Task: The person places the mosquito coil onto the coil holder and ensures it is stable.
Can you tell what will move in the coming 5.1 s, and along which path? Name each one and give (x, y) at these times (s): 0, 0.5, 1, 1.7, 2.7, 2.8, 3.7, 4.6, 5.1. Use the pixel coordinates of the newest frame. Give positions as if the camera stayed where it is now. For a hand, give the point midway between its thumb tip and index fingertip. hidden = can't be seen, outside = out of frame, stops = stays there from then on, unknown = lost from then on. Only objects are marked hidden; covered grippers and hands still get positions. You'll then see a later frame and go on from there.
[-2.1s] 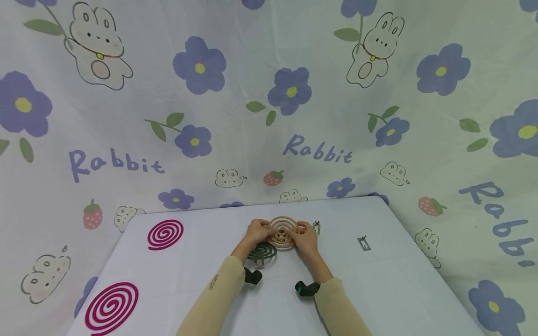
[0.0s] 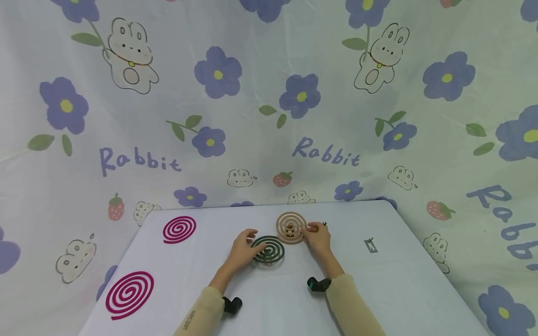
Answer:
magenta mosquito coil: (129, 293) (129, 293) (129, 293) (129, 293) (131, 291) (131, 290) (152, 283) (185, 274) (187, 274)
left hand: (256, 240) (242, 249) (224, 256) (183, 275) (120, 301) (120, 302) (139, 292) (173, 281) (169, 280)
right hand: (301, 230) (302, 240) (293, 253) (257, 267) (251, 285) (253, 285) (274, 278) (296, 270) (263, 275)

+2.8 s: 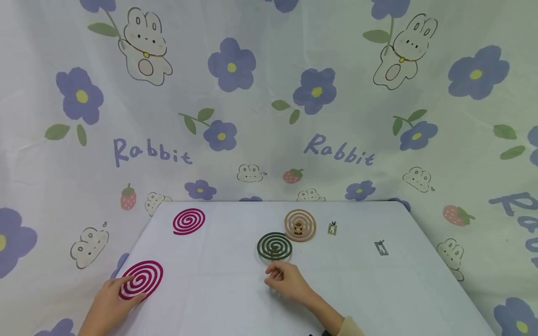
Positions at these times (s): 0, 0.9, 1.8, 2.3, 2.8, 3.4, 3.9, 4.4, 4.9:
magenta mosquito coil: (141, 280) (161, 274) (194, 267) stops
left hand: (130, 291) (149, 282) (181, 273) (177, 272) stops
right hand: (260, 282) (281, 276) (304, 269) (270, 273) (225, 279) (202, 278) (197, 277) stops

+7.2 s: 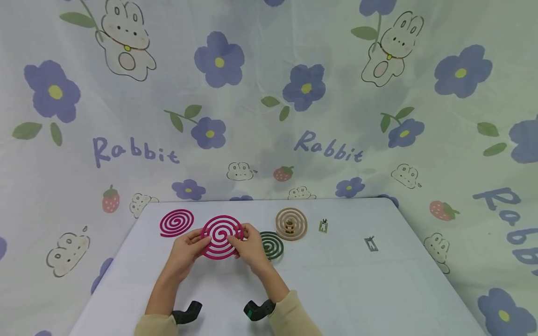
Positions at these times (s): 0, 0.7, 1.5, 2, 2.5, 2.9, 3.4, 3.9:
magenta mosquito coil: (222, 236) (248, 224) (267, 218) (275, 212) (285, 201) (294, 190) (309, 188) (321, 194)
left hand: (202, 236) (230, 220) (251, 214) (259, 207) (270, 196) (280, 186) (296, 183) (308, 189)
right hand: (224, 235) (250, 223) (270, 217) (277, 211) (288, 201) (298, 192) (312, 189) (324, 195)

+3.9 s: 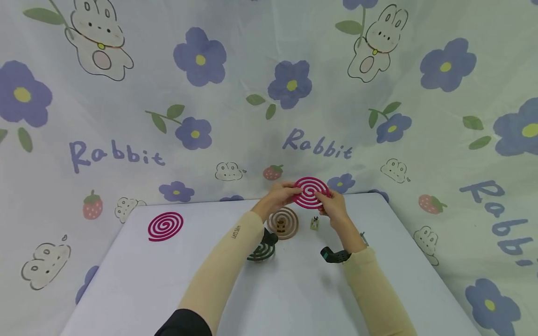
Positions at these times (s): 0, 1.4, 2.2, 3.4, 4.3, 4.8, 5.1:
magenta mosquito coil: (310, 192) (317, 211) (318, 215) stops
left hand: (298, 188) (306, 207) (306, 212) (305, 215) stops
right hand: (313, 193) (320, 211) (320, 216) stops

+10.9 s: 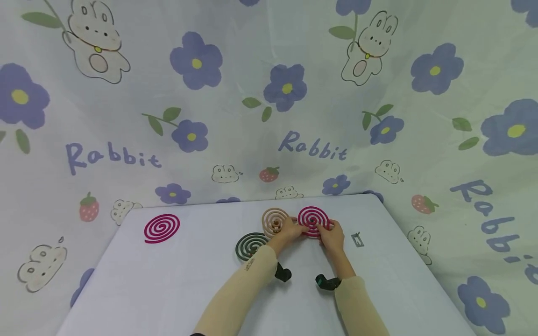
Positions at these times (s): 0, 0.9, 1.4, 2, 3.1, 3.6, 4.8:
left hand: (298, 226) (296, 234) (292, 248) (274, 269) (177, 261) (156, 254) (146, 246)
right hand: (320, 225) (316, 241) (297, 254) (278, 270) (227, 291) (214, 287) (195, 271)

